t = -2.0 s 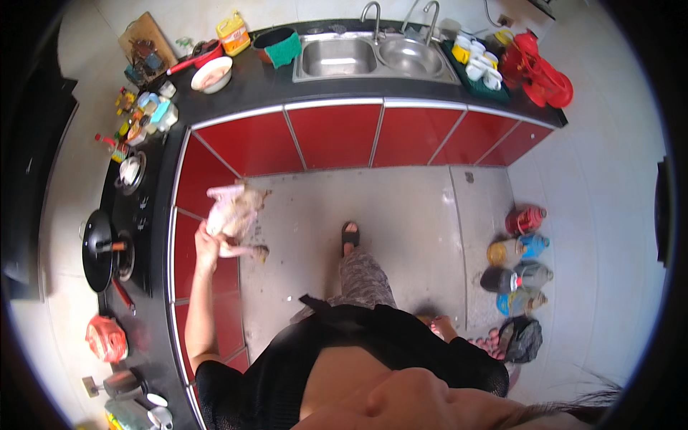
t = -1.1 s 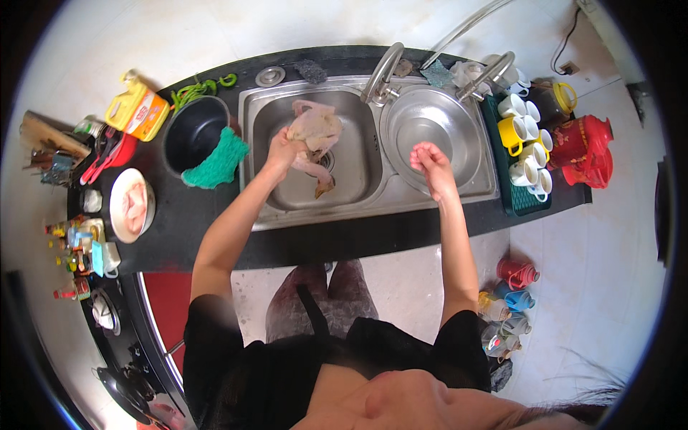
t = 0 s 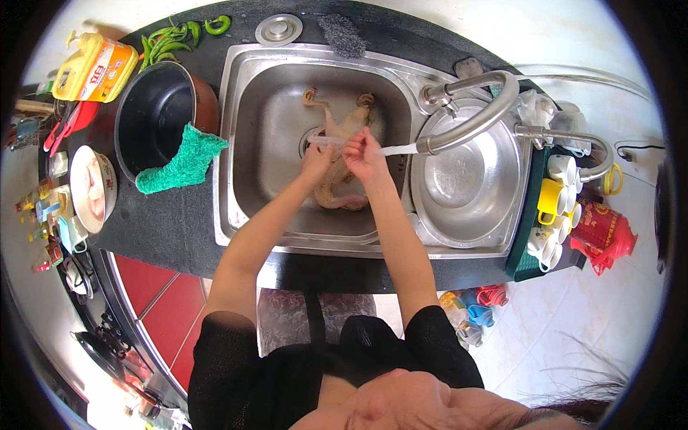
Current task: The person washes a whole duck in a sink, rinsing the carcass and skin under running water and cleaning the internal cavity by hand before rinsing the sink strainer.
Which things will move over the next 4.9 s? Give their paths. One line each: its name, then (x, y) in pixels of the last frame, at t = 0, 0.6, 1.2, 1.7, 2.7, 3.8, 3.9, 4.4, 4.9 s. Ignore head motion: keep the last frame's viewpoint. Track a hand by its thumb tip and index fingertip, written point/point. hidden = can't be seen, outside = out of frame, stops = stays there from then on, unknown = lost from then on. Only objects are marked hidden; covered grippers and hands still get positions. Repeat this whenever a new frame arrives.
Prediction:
whole plucked duck: (342, 153) (351, 153) (360, 164) (345, 162) (348, 160) (346, 163) (348, 162) (340, 160) (326, 164)
left hand: (332, 147)/(322, 149) (354, 137)/(366, 145) (367, 117)/(380, 122) (364, 115)/(372, 130) (353, 156)/(350, 157) (285, 96)/(290, 93) (279, 99)/(287, 98) (316, 107)/(329, 111) (350, 118)/(363, 117)
right hand: (366, 128)/(359, 132) (357, 146)/(363, 143) (392, 145)/(379, 146) (349, 157)/(348, 153) (360, 124)/(356, 126) (363, 148)/(361, 147) (369, 151)/(368, 147) (355, 156)/(354, 154) (337, 146)/(332, 150)

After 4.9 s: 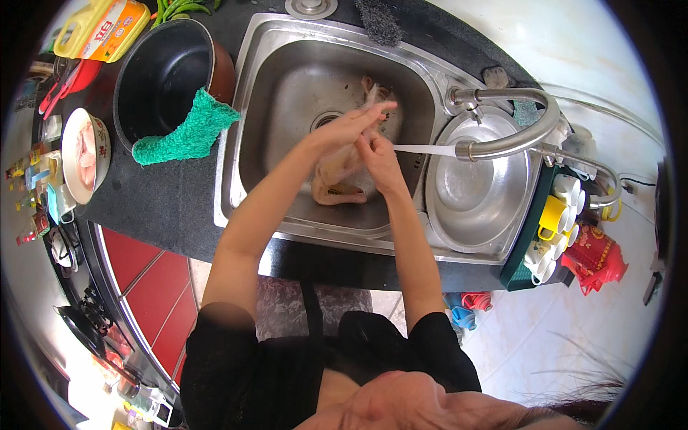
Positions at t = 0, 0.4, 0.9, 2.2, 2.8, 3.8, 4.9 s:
whole plucked duck: (346, 150) (353, 157) (355, 163) (351, 139) (342, 137) (359, 125) (351, 122)
left hand: (379, 107)/(391, 109) (371, 158)/(370, 162) (369, 167)/(368, 175) (299, 126)/(307, 140) (297, 131)/(308, 134) (367, 132)/(375, 140) (339, 125)/(366, 134)
right hand: (360, 134)/(353, 137) (382, 103)/(373, 110) (400, 92)/(384, 102) (343, 165)/(337, 158) (342, 149)/(344, 144) (357, 165)/(373, 165) (381, 138)/(384, 131)

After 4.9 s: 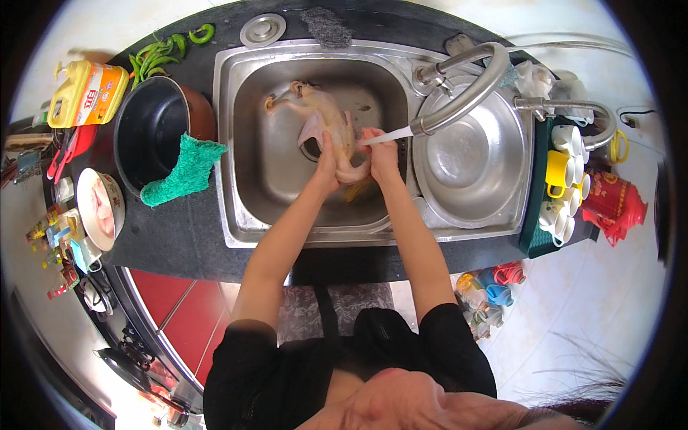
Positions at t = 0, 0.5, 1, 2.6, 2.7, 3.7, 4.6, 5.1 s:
whole plucked duck: (332, 127) (325, 126) (338, 129) (345, 142) (343, 143) (337, 149) stops
left hand: (321, 133)/(350, 135) (320, 135)/(342, 139) (343, 141)/(363, 150) (333, 169)/(333, 149) (330, 169)/(331, 151) (324, 176)/(326, 158) (331, 162)/(328, 156) (330, 157)/(329, 154)
right hand: (363, 135)/(365, 128) (339, 137)/(344, 131) (357, 126)/(351, 123) (358, 155)/(365, 148) (359, 155)/(367, 146) (342, 162)/(341, 158) (355, 151)/(355, 146) (352, 151)/(352, 146)

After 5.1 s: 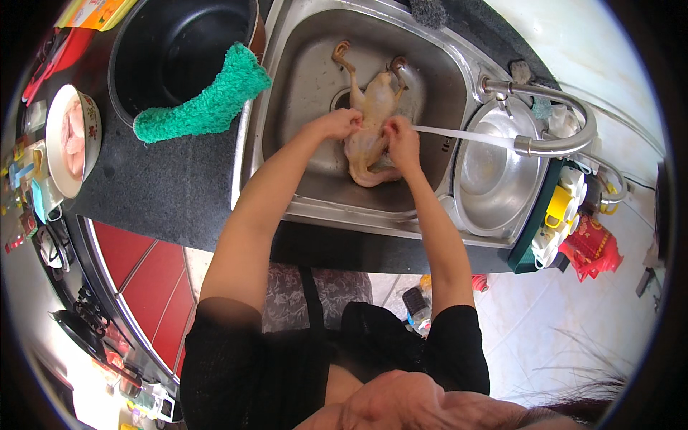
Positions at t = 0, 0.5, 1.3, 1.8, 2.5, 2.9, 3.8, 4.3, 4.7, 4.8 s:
whole plucked duck: (372, 123) (374, 122) (373, 119) (373, 116) (373, 115) (366, 104) (357, 111) (362, 112) (373, 122) (371, 123)
left hand: (358, 130)/(357, 126) (359, 130)/(357, 126) (356, 129)/(354, 127) (359, 124)/(355, 121) (372, 127)/(379, 115) (376, 114)/(377, 115) (366, 108)/(369, 114) (376, 134)/(382, 128) (409, 96)/(410, 99) (399, 76)/(402, 82)
right hand: (387, 130)/(388, 126) (375, 126)/(375, 120) (376, 129)/(379, 126) (369, 152)/(375, 159) (388, 139)/(385, 131) (400, 108)/(393, 108) (391, 126)/(391, 124) (401, 116)/(392, 116) (412, 107)/(398, 114) (415, 112)/(402, 119)

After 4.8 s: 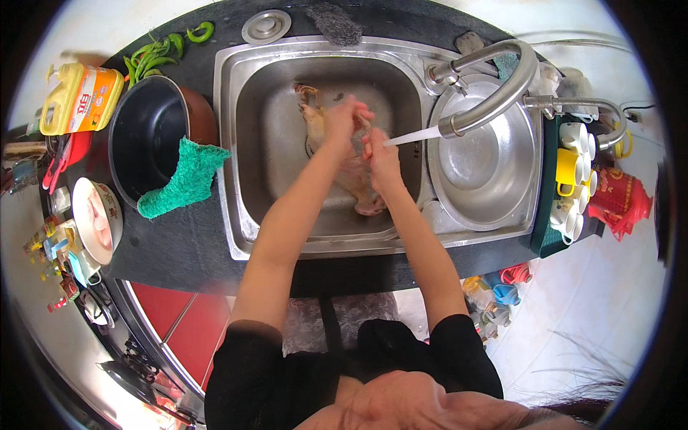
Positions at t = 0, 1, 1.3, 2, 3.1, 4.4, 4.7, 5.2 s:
whole plucked duck: (342, 153) (335, 156) (339, 151) (347, 142) (345, 149) (347, 151) (357, 153) (359, 156)
left hand: (353, 100)/(360, 103) (358, 121)/(357, 131) (370, 166)/(369, 161) (354, 144)/(320, 142) (347, 180)/(341, 150) (344, 105)/(359, 119) (350, 112)/(354, 118) (358, 127)/(351, 117)
right hand: (378, 129)/(368, 139) (379, 140)/(370, 147) (377, 126)/(377, 136) (379, 148)/(377, 141) (352, 150)/(360, 131) (363, 123)/(369, 119) (375, 118)/(371, 119) (349, 149)/(362, 125)

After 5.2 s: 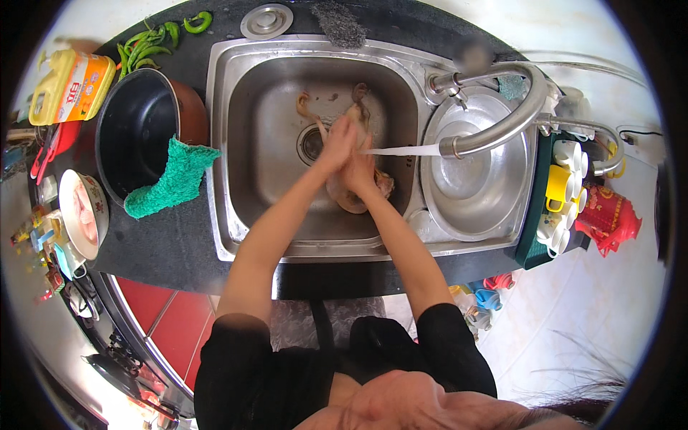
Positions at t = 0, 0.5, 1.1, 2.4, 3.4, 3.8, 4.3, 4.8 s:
whole plucked duck: (350, 159) (349, 159) (351, 165) (339, 149) (339, 151) (338, 150) (347, 160) (346, 159)
left hand: (352, 130)/(346, 119) (342, 111)/(342, 119) (364, 108)/(365, 102) (341, 114)/(345, 118) (319, 142)/(302, 135) (357, 141)/(353, 134) (337, 84)/(342, 94) (338, 157)/(336, 133)
right hand: (341, 151)/(356, 127) (347, 143)/(360, 123) (348, 134)/(361, 116) (352, 138)/(363, 131) (371, 129)/(365, 136) (362, 101)/(352, 101) (362, 154)/(357, 155) (345, 143)/(341, 142)

